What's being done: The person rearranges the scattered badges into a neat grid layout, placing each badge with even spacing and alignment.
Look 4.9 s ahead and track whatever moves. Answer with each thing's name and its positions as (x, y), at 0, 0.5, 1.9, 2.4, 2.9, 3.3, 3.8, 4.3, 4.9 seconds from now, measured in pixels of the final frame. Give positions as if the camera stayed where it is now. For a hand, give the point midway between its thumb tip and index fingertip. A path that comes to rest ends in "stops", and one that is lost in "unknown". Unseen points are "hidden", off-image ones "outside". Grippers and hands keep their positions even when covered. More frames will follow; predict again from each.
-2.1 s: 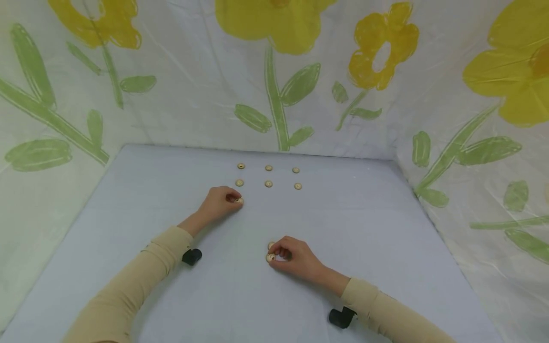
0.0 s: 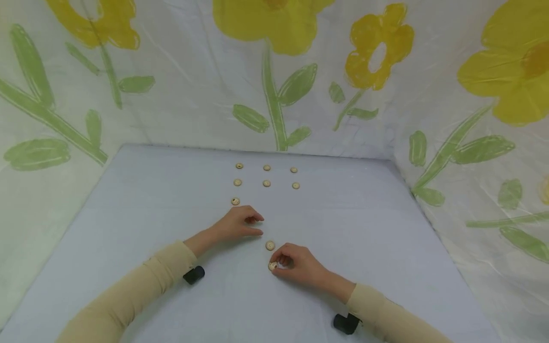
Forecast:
round cream badge: (270, 246) (270, 246) (268, 247) (268, 240) (270, 217) (270, 209) (268, 202) stops
left hand: (259, 227) (266, 243) (265, 247) (266, 240) (267, 218) (267, 209) (266, 203) stops

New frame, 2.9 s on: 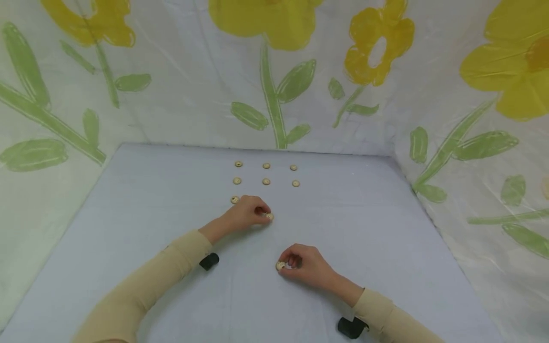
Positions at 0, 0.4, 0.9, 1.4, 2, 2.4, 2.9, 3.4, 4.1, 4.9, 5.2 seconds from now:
round cream badge: (269, 216) (269, 207) (268, 200) stops
round cream badge: (280, 266) (280, 266) (280, 267) (281, 267) (280, 266) (280, 266) (280, 266) (280, 266) (280, 266) (281, 246) (285, 232)
left hand: (267, 217) (267, 208) (265, 202) (264, 202) (263, 203) (261, 211) (262, 229) (260, 251) (253, 275) stops

